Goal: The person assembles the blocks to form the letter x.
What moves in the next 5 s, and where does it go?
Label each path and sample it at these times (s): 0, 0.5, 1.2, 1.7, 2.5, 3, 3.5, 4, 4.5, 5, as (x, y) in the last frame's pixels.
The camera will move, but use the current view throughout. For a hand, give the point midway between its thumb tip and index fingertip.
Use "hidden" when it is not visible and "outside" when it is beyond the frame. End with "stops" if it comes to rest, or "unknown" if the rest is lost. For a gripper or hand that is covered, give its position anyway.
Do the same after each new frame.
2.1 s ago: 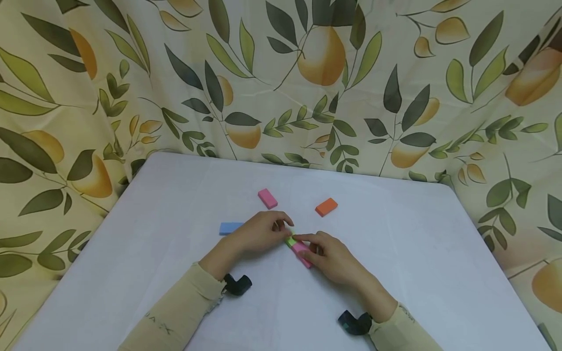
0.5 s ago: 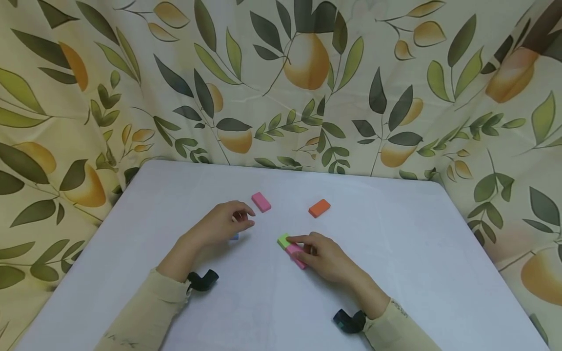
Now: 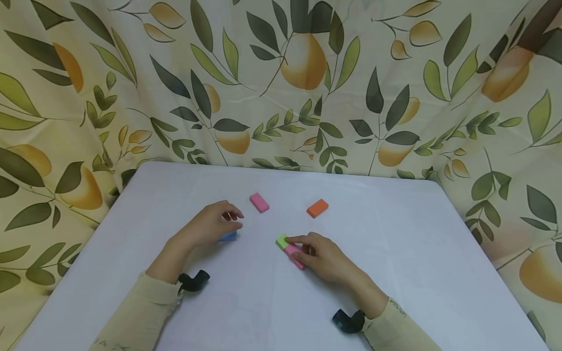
left hand: (252, 222) (245, 222) (240, 229) (241, 232) (241, 233) (241, 234) (242, 234) (244, 235) stops

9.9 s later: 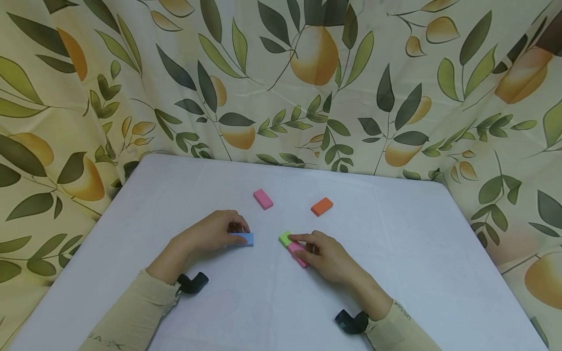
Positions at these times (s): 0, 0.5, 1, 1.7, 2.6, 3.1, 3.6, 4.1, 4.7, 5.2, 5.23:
blue rectangular block: (241, 239) (243, 240) (245, 240) (248, 241) (253, 243) (255, 243) (257, 243) stops
left hand: (258, 238) (259, 239) (260, 239) (262, 240) (265, 242) (266, 242) (267, 242) stops

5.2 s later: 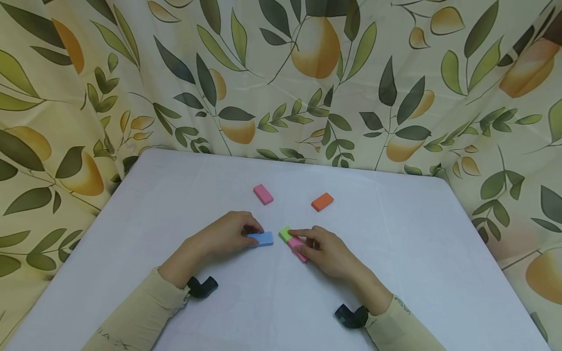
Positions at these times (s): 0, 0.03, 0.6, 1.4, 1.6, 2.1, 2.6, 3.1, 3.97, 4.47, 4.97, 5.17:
blue rectangular block: (261, 239) (261, 239) (261, 239) (262, 240) (264, 240) (267, 240) (269, 241) (271, 241) stops
left hand: (271, 239) (271, 239) (272, 238) (273, 239) (274, 239) (277, 240) (279, 240) (281, 241) stops

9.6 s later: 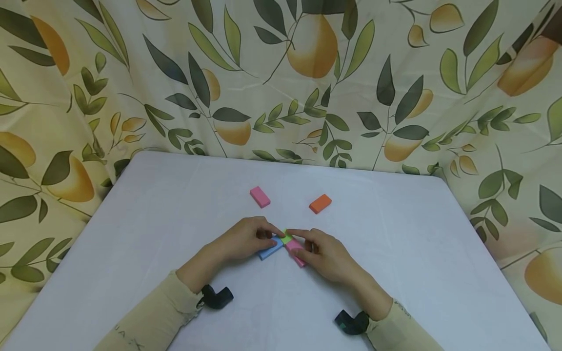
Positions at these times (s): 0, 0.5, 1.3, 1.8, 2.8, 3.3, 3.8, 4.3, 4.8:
right hand: (301, 242) (301, 242) (305, 240) (312, 235) (323, 227) (330, 221) (331, 214) (333, 211) (334, 207)

